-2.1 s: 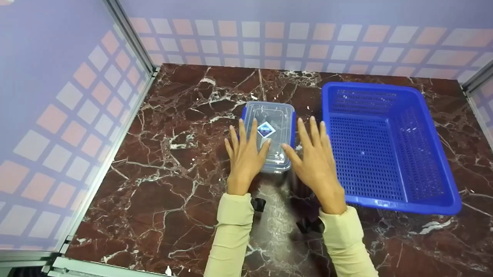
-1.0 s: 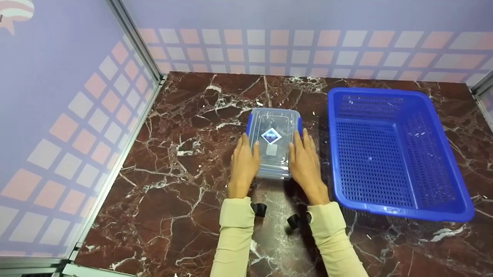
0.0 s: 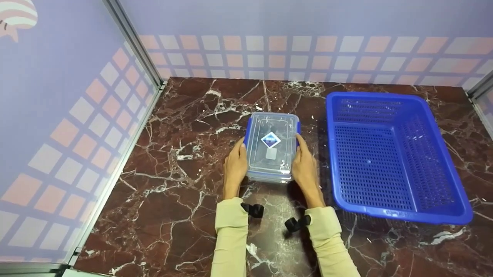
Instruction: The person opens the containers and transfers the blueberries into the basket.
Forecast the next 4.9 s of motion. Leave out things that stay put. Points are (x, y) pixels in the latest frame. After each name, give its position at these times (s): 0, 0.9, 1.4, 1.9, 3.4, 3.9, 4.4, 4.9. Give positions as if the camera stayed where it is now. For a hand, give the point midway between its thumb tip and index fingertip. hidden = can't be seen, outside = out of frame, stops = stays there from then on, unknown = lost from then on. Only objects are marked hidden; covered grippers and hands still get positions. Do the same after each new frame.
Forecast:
clear plastic lid with diamond sticker: (272, 145) (272, 145) (272, 145) (272, 145) (272, 144) (266, 137) (251, 138) (233, 141)
left hand: (241, 137) (240, 139) (238, 148) (237, 148) (246, 141) (238, 136) (223, 136) (204, 139)
right hand: (295, 137) (299, 141) (299, 142) (300, 143) (293, 143) (287, 138) (272, 138) (251, 145)

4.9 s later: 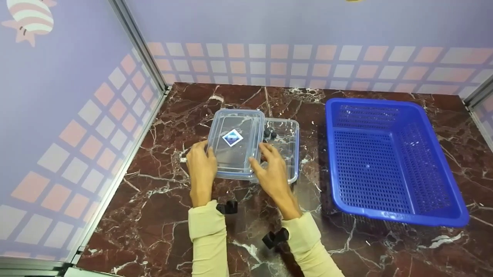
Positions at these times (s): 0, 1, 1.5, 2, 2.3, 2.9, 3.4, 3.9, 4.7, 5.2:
clear plastic lid with diamond sticker: (235, 143) (215, 154) (209, 161) (209, 169) (210, 171) stops
left hand: (207, 141) (189, 153) (182, 160) (182, 167) (184, 170) (186, 171) (186, 171) (186, 172) (202, 150) (241, 150)
right hand: (253, 147) (229, 162) (222, 170) (220, 177) (220, 179) (220, 180) (222, 182) (223, 183) (228, 165) (254, 148)

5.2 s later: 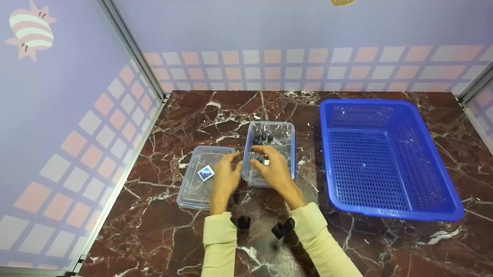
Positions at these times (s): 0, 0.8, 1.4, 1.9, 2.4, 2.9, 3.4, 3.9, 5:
dark blueberry: (260, 160) (259, 160) (259, 161) (259, 157) (256, 156) (256, 144) (271, 126) (300, 114) (335, 122)
right hand: (250, 151) (254, 150) (255, 157) (255, 157) (253, 154) (253, 141) (268, 124) (297, 112) (333, 119)

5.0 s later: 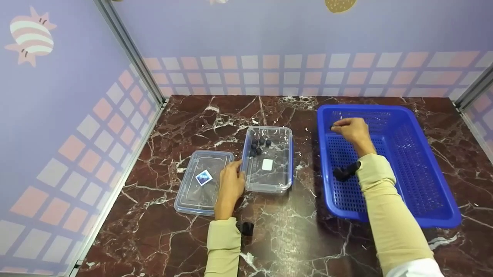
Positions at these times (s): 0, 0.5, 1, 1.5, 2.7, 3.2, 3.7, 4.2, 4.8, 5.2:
dark blueberry: (332, 128) (337, 144) (329, 151) stops
dark blueberry: (258, 152) (258, 152) (258, 152) (258, 152) (258, 152) (258, 153) (258, 146) (266, 130) (293, 114) (322, 112)
right hand: (330, 124) (335, 140) (337, 139) (325, 108) (257, 143) (256, 147) (256, 142) (265, 125) (291, 111) (319, 108)

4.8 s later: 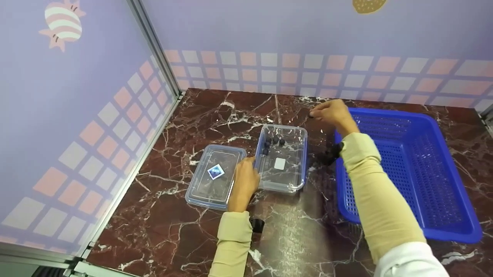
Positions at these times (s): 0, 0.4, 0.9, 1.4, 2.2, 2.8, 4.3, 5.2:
dark blueberry: (311, 115) (340, 114) (355, 133) (355, 147) stops
right hand: (309, 111) (338, 110) (350, 129) (351, 142) (353, 141) (348, 119) (272, 136) (265, 148)

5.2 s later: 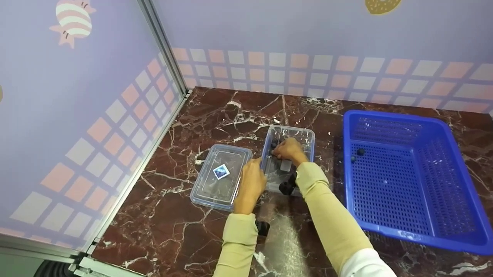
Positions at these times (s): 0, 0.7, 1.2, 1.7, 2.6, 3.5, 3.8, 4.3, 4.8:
dark blueberry: (273, 153) (273, 152) (281, 143) (300, 129) (355, 121) (371, 147) (376, 154) (370, 153) (370, 153)
right hand: (271, 149) (270, 148) (280, 138) (298, 124) (353, 117) unknown

